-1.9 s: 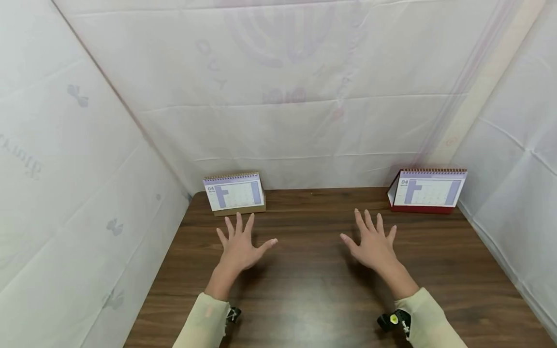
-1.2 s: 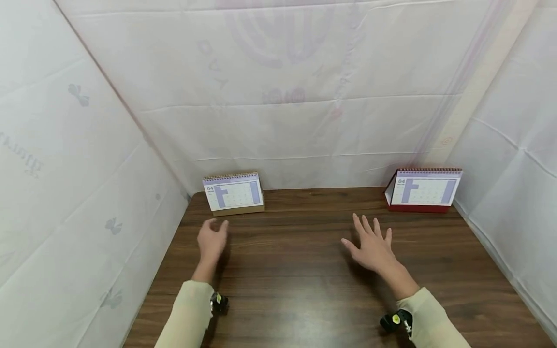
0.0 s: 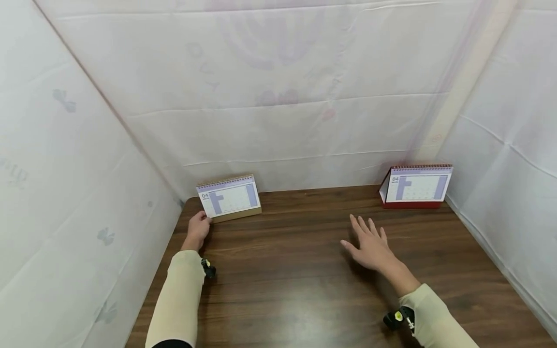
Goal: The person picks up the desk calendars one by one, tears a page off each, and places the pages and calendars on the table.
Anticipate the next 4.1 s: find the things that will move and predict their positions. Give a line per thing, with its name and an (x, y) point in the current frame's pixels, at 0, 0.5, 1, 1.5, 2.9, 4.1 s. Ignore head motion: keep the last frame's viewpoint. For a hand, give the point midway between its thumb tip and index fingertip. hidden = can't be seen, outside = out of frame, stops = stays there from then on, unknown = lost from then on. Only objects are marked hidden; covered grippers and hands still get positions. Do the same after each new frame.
desk calendar with tan base: (230, 198) (230, 199) (233, 214) (235, 220) stops
left hand: (203, 218) (202, 216) (204, 228) (206, 236) stops

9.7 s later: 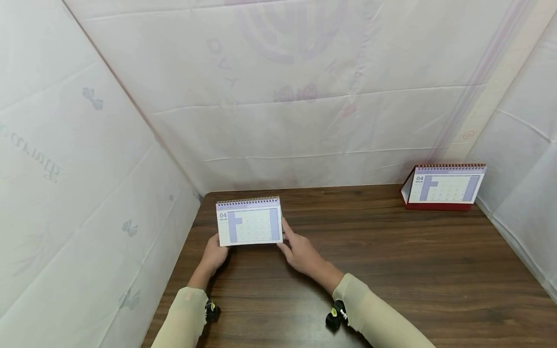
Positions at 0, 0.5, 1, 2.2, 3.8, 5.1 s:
right hand: (272, 231) (271, 238) (269, 240) (269, 238) (263, 232) (259, 230)

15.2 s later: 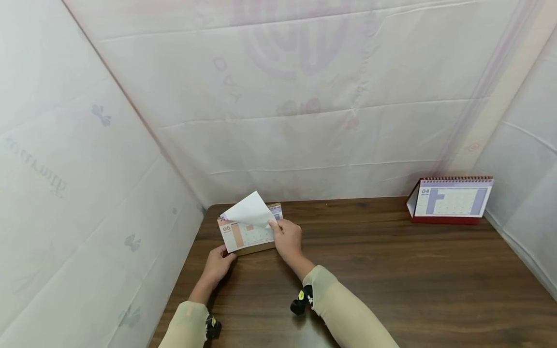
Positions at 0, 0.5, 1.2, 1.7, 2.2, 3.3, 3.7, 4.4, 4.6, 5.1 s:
right hand: (262, 226) (263, 228) (261, 232) (265, 232) (263, 227) (258, 228) (258, 227) (259, 224) (254, 224) (250, 225)

